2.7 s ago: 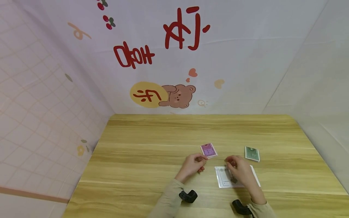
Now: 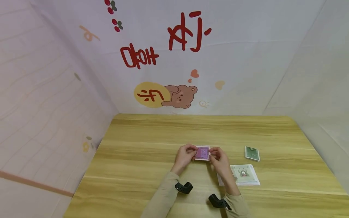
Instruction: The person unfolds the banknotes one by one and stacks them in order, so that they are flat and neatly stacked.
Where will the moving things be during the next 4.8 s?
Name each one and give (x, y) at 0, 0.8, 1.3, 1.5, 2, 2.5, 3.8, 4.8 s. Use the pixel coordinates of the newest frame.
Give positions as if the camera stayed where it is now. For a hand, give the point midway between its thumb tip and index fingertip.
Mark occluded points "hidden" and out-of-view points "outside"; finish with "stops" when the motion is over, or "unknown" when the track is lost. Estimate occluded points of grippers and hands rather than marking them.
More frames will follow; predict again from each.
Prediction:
purple banknote: (202, 153) (205, 154) (207, 156) (209, 156) (214, 158) (224, 164) (238, 173) (238, 174)
left hand: (198, 152) (205, 156) (202, 155) (202, 155) (203, 158) (212, 165) (227, 175) (225, 175)
right hand: (210, 155) (209, 156) (214, 157) (218, 157) (229, 159) (239, 163) (254, 172) (257, 168)

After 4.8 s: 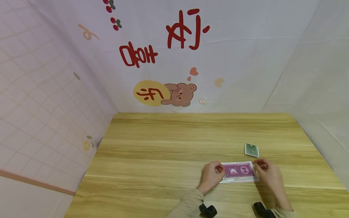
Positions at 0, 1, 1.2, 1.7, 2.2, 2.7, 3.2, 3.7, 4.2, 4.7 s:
green banknote: (251, 150) (246, 150) (242, 149) (231, 149) (232, 149) (233, 151) (228, 149) (227, 148) stops
left hand: (225, 173) (219, 161) (221, 158) (223, 147) (229, 146) (231, 148) (225, 147) (223, 149) stops
right hand: (257, 165) (254, 153) (249, 152) (238, 151) (238, 150) (237, 150) (235, 150) (233, 150) (231, 147) (227, 148)

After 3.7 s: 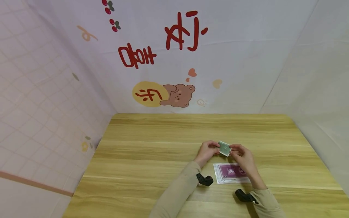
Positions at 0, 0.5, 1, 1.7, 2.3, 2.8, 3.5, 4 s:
green banknote: (225, 148) (224, 148) (222, 149) (222, 154) (228, 156) (234, 161) (235, 170) (235, 172)
left hand: (222, 150) (223, 151) (224, 151) (218, 152) (218, 154) (223, 161) (224, 170) (225, 172)
right hand: (231, 150) (229, 148) (226, 149) (231, 152) (240, 155) (248, 161) (248, 169) (248, 170)

